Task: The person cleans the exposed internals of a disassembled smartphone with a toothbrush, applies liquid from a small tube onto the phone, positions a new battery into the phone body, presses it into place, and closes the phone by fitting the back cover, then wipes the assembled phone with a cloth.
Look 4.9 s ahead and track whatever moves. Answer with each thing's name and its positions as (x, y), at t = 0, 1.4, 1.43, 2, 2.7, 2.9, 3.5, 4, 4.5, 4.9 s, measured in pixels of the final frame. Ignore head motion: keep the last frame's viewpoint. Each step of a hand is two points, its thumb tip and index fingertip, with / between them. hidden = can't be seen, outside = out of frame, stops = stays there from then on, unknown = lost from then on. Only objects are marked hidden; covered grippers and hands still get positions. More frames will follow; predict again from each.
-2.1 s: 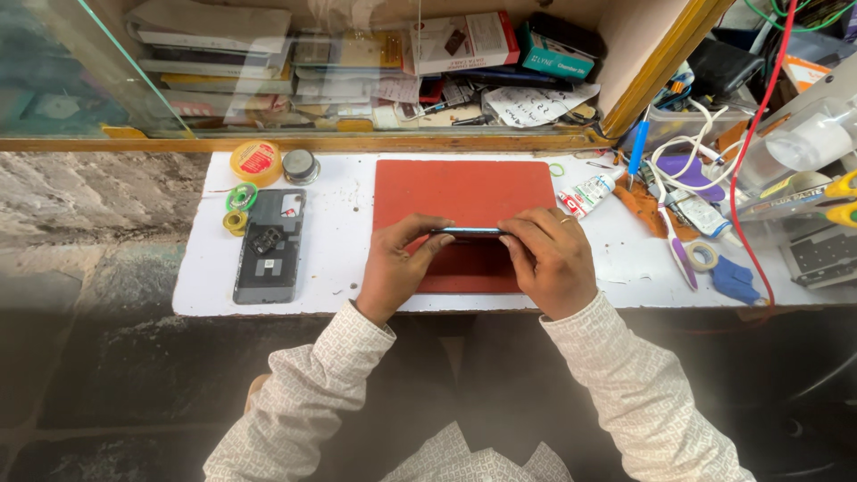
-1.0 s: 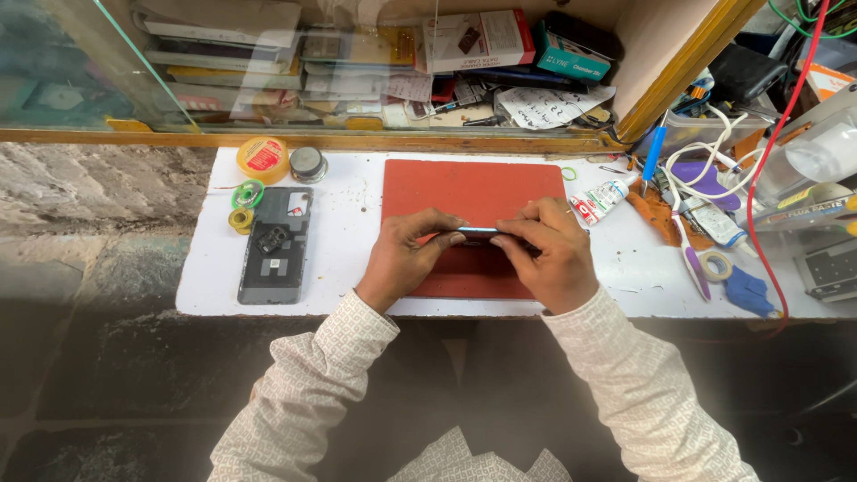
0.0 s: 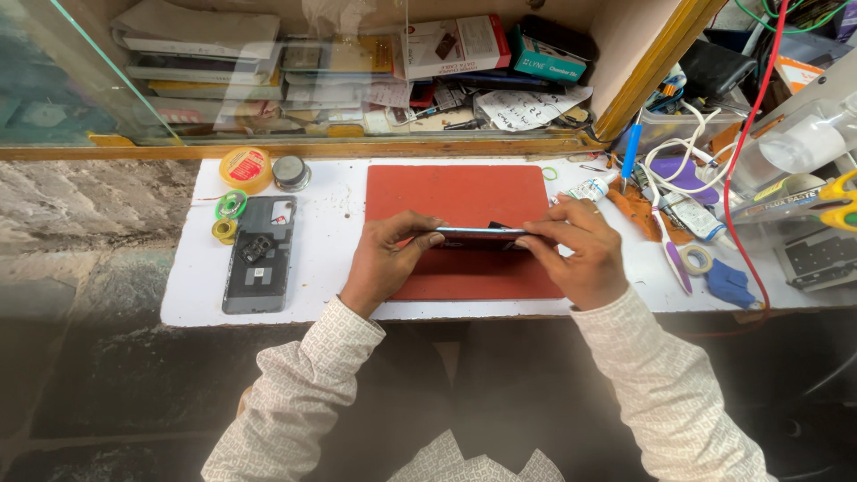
blue-edged smartphone without back cover: (479, 236) (497, 239) stops
right hand: (525, 240)/(530, 224) (555, 244)/(561, 229) (554, 244)/(561, 228) (549, 246)/(558, 237) stops

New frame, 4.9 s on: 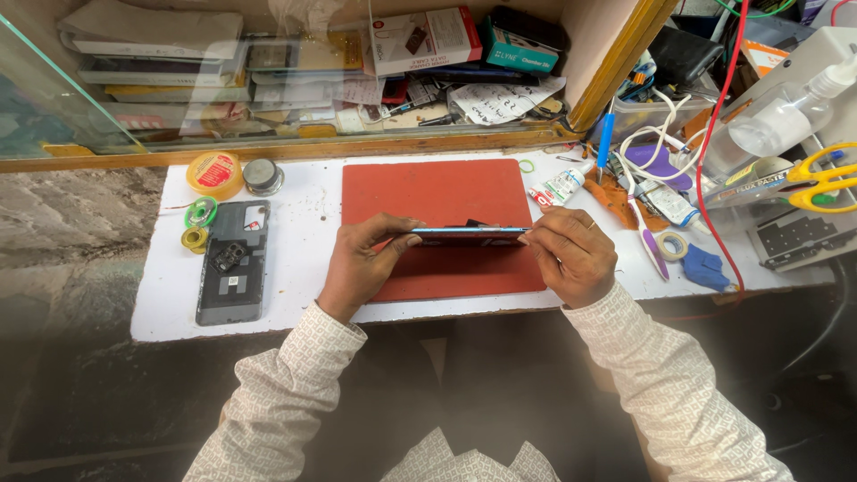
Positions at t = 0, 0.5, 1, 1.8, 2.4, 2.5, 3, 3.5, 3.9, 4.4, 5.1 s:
blue-edged smartphone without back cover: (474, 236) (475, 236) (469, 236) (480, 241) (468, 245) (462, 246) (462, 233) (460, 245) (460, 248) (464, 232) (452, 209)
left hand: (414, 240)/(413, 227) (414, 241)/(413, 229) (410, 237)/(408, 226) (477, 251)/(484, 227) (459, 259)/(465, 237) (452, 259)/(457, 237) (406, 241)/(409, 215) (420, 275)/(412, 242) (421, 282)/(416, 245) (413, 237)/(408, 214) (410, 204)/(406, 194)
right hand: (527, 234)/(532, 232) (525, 240)/(538, 221) (524, 242)/(526, 223) (505, 250)/(507, 224) (485, 263)/(496, 216) (473, 275)/(488, 212) (510, 252)/(500, 226) (489, 265)/(487, 239) (489, 276)/(486, 247) (505, 239)/(506, 216) (507, 184)/(493, 186)

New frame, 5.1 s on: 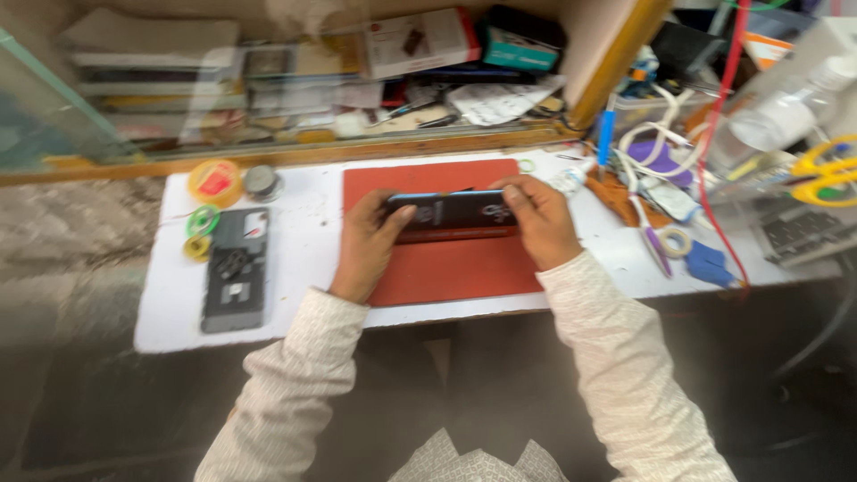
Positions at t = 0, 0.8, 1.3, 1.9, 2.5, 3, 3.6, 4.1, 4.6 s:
orange cloth: (615, 199) (603, 187) (625, 192) (637, 159) (592, 264) (537, 393) hidden hidden (846, 132)
blue-handled tool: (605, 138) (605, 138) (605, 138) (605, 138) (605, 138) (605, 138) (557, 168) (558, 170) (838, 88)
left hand: (411, 210)/(407, 199) (407, 230)/(403, 208) (411, 231)/(407, 207) (411, 230)/(408, 210) (411, 231)/(409, 211) (412, 231)/(409, 212) (413, 233)/(411, 211) (410, 235)/(405, 212) (405, 235)/(402, 212)
right hand: (507, 189)/(493, 190) (612, 185)/(618, 186) (641, 152)/(628, 150) (677, 126)/(675, 122) unknown

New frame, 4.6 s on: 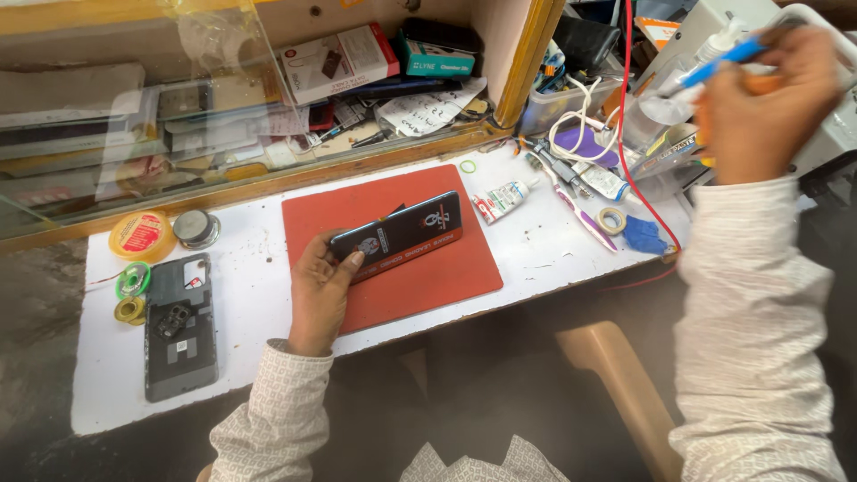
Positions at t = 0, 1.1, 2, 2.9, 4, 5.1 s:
orange cloth: (737, 100) (455, 191) (450, 195) (372, 217) (354, 227) hidden
blue-handled tool: (723, 63) (671, 155) stops
left hand: (361, 255)/(353, 233) (366, 253)/(360, 232) (360, 254)/(355, 232) (361, 254)/(358, 228) (360, 253)/(358, 230) (374, 256)/(371, 237)
right hand: (721, 81)/(744, 60) (454, 201)/(457, 183) (434, 210)/(428, 183) (379, 245)/(360, 218) (364, 250)/(348, 225) (403, 228)/(399, 225)

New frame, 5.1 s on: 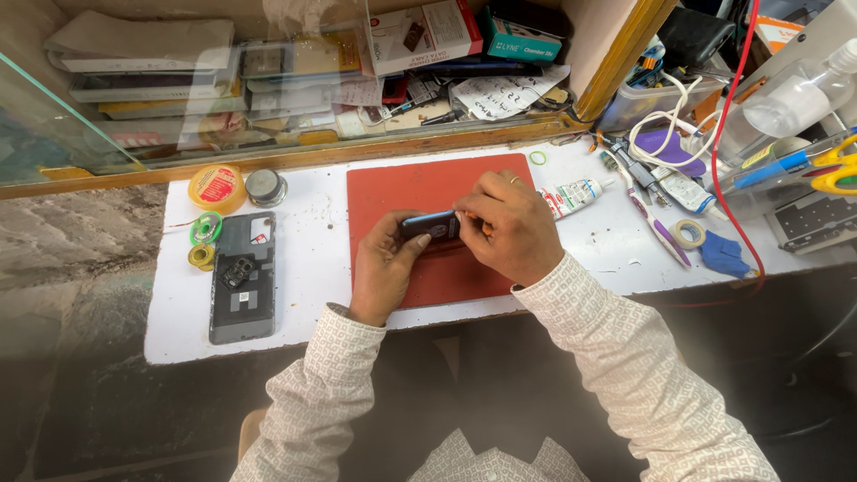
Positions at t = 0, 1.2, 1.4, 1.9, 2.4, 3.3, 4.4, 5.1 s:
blue-edged smartphone without back cover: (462, 224) (470, 223) (470, 221) (459, 217) (464, 199) (435, 203) (432, 208) (434, 214)
orange cloth: hidden hidden (623, 266) (532, 214) (530, 224) (493, 221) (462, 227) (493, 232)
left hand: (427, 237)/(426, 218) (427, 236)/(424, 217) (427, 236)/(424, 217) (421, 227)/(418, 208) (424, 224)/(416, 196) (420, 169)/(422, 150) (389, 169)/(421, 160) (430, 191)/(430, 179)
right hand: (464, 213)/(461, 209) (615, 293)/(605, 273) (606, 271)/(604, 257) (549, 187)/(535, 173) (522, 178)/(513, 170) (476, 165)/(471, 162) (472, 166)/(465, 174) (434, 183)/(469, 188)

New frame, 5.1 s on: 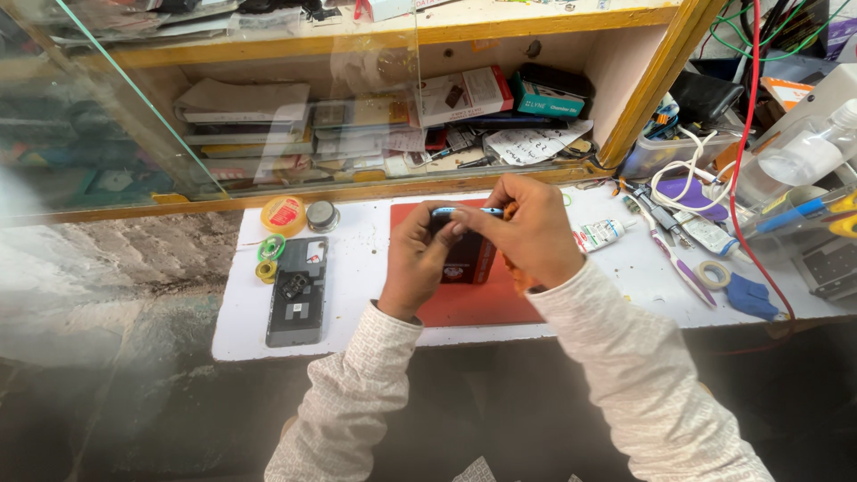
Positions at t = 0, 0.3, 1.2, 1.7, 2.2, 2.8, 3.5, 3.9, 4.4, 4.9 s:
orange cloth: (517, 262) (533, 255) (532, 255) (535, 256) (538, 257) (545, 246) (629, 271) stops
left hand: (462, 224)/(463, 214) (466, 223)/(468, 209) (467, 224)/(468, 209) (465, 227)/(466, 217) (466, 225)/(467, 214) (462, 219)/(462, 207) (424, 204)/(445, 190) (464, 205)/(452, 208) (419, 209)/(445, 194) (458, 202)/(433, 214)
right hand: (465, 216)/(496, 222) (504, 212)/(499, 215) (505, 212)/(498, 213) (452, 215)/(497, 215) (498, 217)/(501, 219) (504, 206)/(523, 198) (472, 257)/(474, 225) (470, 264)/(473, 230) (464, 259)/(468, 229) (458, 264)/(464, 241)

